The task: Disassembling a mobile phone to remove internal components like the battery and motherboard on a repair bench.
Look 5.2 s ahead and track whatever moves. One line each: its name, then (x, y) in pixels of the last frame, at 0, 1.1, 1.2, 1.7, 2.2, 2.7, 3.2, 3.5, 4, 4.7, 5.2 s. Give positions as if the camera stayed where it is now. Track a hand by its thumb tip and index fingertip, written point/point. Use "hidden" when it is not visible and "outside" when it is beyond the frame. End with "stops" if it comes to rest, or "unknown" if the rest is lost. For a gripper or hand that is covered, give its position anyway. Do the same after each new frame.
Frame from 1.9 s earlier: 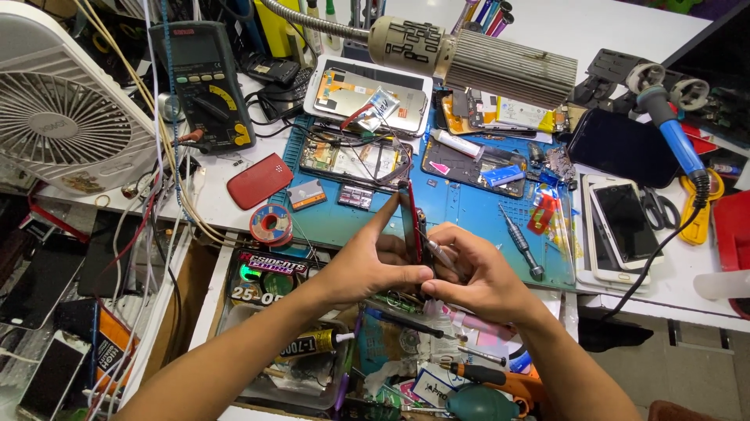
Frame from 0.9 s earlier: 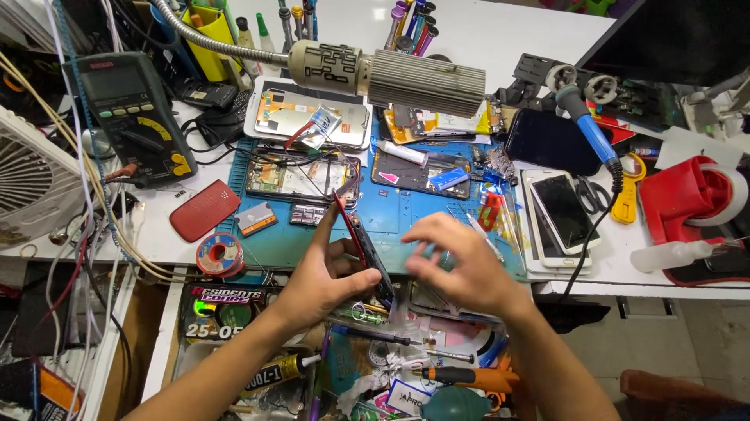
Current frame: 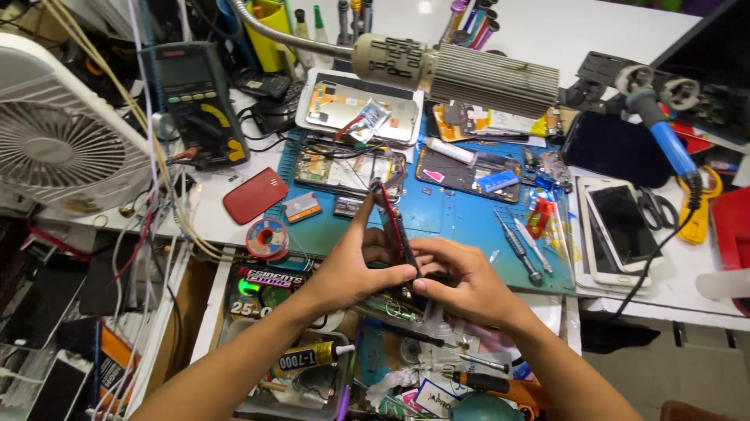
red and black slider phone: (395, 234) (397, 234) (396, 239) (417, 261) (417, 260) (421, 262) (411, 248) (407, 243) (409, 247) stops
black phone midframe: (404, 244) (411, 250) (415, 254) (433, 276) (435, 276) (434, 276) (428, 267) (424, 269) (423, 264) (424, 264) (443, 246)
left hand: (413, 274)/(369, 192) (409, 288)/(379, 187) (412, 300)/(388, 186) (429, 338)/(419, 211) (426, 328)/(411, 209) (430, 328)/(409, 210) (430, 305)/(394, 207) (427, 289)/(383, 195) (426, 294)/(392, 201) (424, 295)/(395, 202) (421, 299)/(398, 203)
right hand: (414, 282)/(404, 245) (412, 299)/(415, 240) (421, 291)/(426, 224) (437, 254)/(433, 254) (439, 249)/(436, 255) (432, 248)/(432, 258) (435, 241)/(420, 242) (423, 274)/(417, 263) (422, 277)/(425, 278) (424, 279)/(431, 278) (451, 264)/(456, 262)

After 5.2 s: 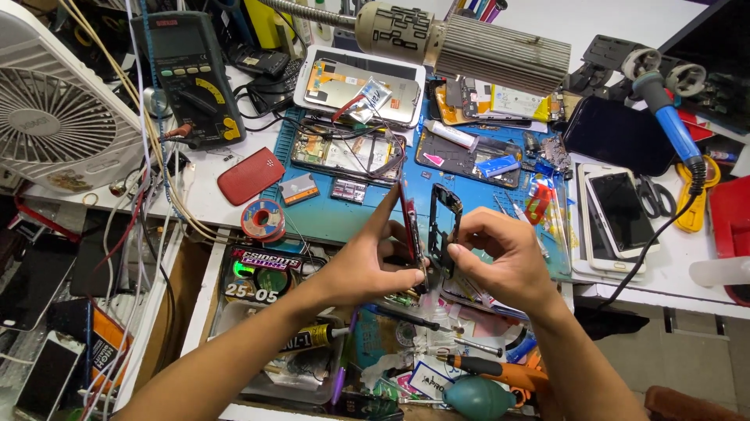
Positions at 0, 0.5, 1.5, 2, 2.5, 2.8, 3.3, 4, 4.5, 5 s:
red and black slider phone: (412, 232) (397, 217) (413, 230) (419, 236) (433, 242) (437, 248) (437, 249) (426, 241) (407, 245) (416, 241)
black phone midframe: (443, 229) (439, 223) hidden hidden (396, 228) stops
left hand: (420, 282)/(398, 186) (409, 266)/(385, 177) (366, 254)/(428, 232) (370, 262)/(430, 237) (411, 284)/(432, 222) (420, 293)/(440, 227) (423, 296)/(440, 228) (392, 229)/(439, 244) (354, 204)/(420, 211) (376, 212)/(426, 217)
right hand: (450, 248)/(456, 246) (458, 231)/(455, 228) (444, 237)/(440, 244) (441, 233)/(442, 232) (454, 241)/(461, 231) (448, 238)/(454, 230) (448, 237)/(452, 231) (488, 224)/(494, 202) (470, 233)/(457, 214) (481, 220)/(472, 197)

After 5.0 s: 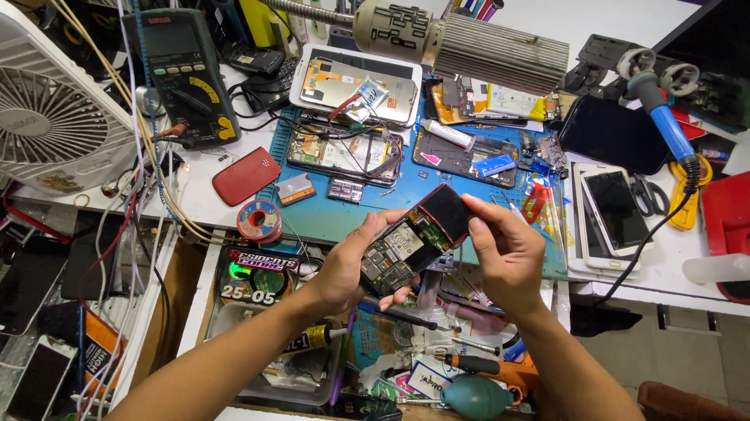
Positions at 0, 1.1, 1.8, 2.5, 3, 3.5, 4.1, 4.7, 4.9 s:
red and black slider phone: (415, 241) (430, 254) (430, 255) (428, 258) (428, 261) (426, 259) (419, 232) stops
left hand: (375, 212)/(424, 217) (401, 244)/(440, 232) (401, 246)/(437, 222) (405, 294)/(442, 238) (403, 292)/(442, 244) (404, 294)/(441, 239) (416, 281)/(415, 202) (428, 289)/(408, 196) (429, 288)/(408, 195)
right hand: (479, 220)/(470, 197) (489, 212)/(482, 194) (485, 216)/(478, 197) (483, 212)/(475, 198) (483, 217)/(475, 201) (481, 216)/(473, 203) (423, 254)/(416, 251) (429, 252)/(424, 251) (430, 252)/(424, 251)

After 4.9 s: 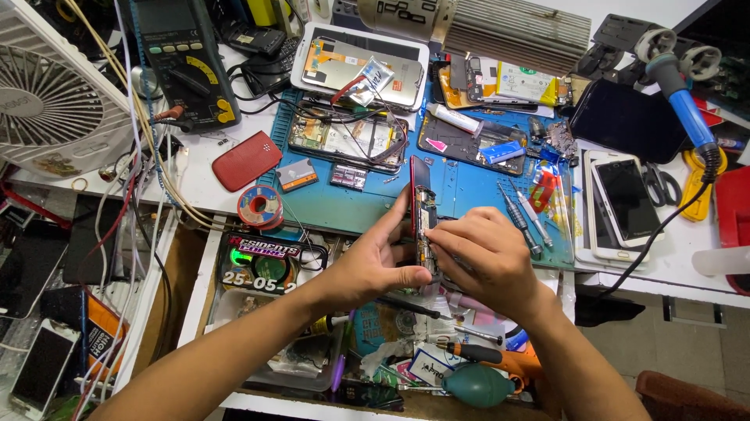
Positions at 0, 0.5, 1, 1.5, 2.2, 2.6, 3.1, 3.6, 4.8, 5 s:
red and black slider phone: (423, 220) (426, 226) (424, 225) (418, 220) (418, 220) (421, 224) (429, 227) (427, 229) (431, 233) (431, 234)
left hand: (434, 278)/(413, 182) (421, 268)/(416, 190) (434, 295)/(412, 184) (435, 287)/(401, 182) (434, 285)/(400, 183) (436, 286)/(405, 186) (418, 261)/(423, 199) (412, 260)/(423, 202) (408, 270)/(428, 205) (408, 270)/(428, 208)

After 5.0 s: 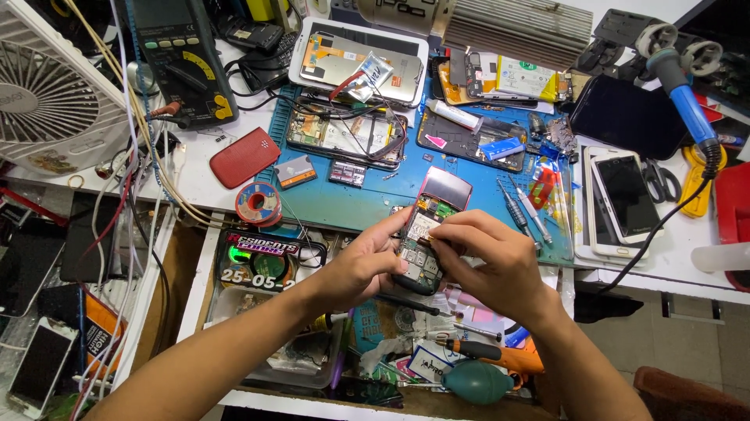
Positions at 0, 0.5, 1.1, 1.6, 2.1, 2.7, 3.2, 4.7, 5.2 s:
red and black slider phone: (430, 230) (426, 228) (421, 214) (430, 221) (433, 224) (431, 225) (424, 228) (421, 213) (435, 216)
left hand: (407, 266)/(426, 204) (400, 263)/(419, 205) (408, 233)/(431, 195) (415, 241)/(436, 193) (416, 243)/(430, 189) (409, 243)/(430, 194) (404, 242)/(438, 225) (417, 239)/(415, 170) (394, 247)/(432, 204)
right hand: (435, 236)/(429, 236) (447, 241)/(423, 246) (471, 226)/(466, 217) (452, 243)/(458, 180) (455, 247)/(461, 182) (453, 247)/(460, 184) (443, 242)/(449, 182) (423, 235)/(428, 186) (437, 237)/(479, 153)

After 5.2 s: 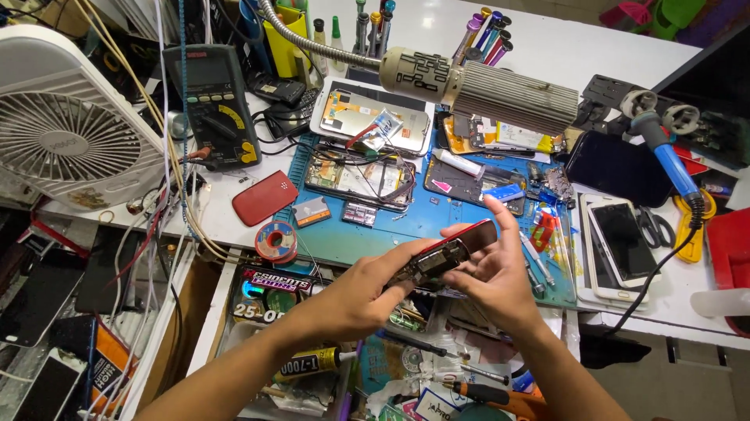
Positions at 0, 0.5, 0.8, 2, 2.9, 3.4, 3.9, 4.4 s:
red and black slider phone: (445, 255) (435, 261) (436, 264) (432, 261) (414, 274) (419, 276) (422, 285) (429, 291)
left hand: (408, 284)/(443, 244) (408, 278)/(415, 247) (407, 266)/(413, 248) (404, 260)/(411, 250) (431, 318)/(428, 243) (433, 318)/(434, 254) (432, 332)/(443, 255) (440, 333)/(443, 266)
right hand: (447, 275)/(485, 198) (438, 281)/(459, 263) (440, 276)/(461, 263) (439, 275)/(461, 261) (449, 302)/(450, 251) (420, 319)/(436, 270) (423, 323)/(448, 283) (461, 307)/(458, 293)

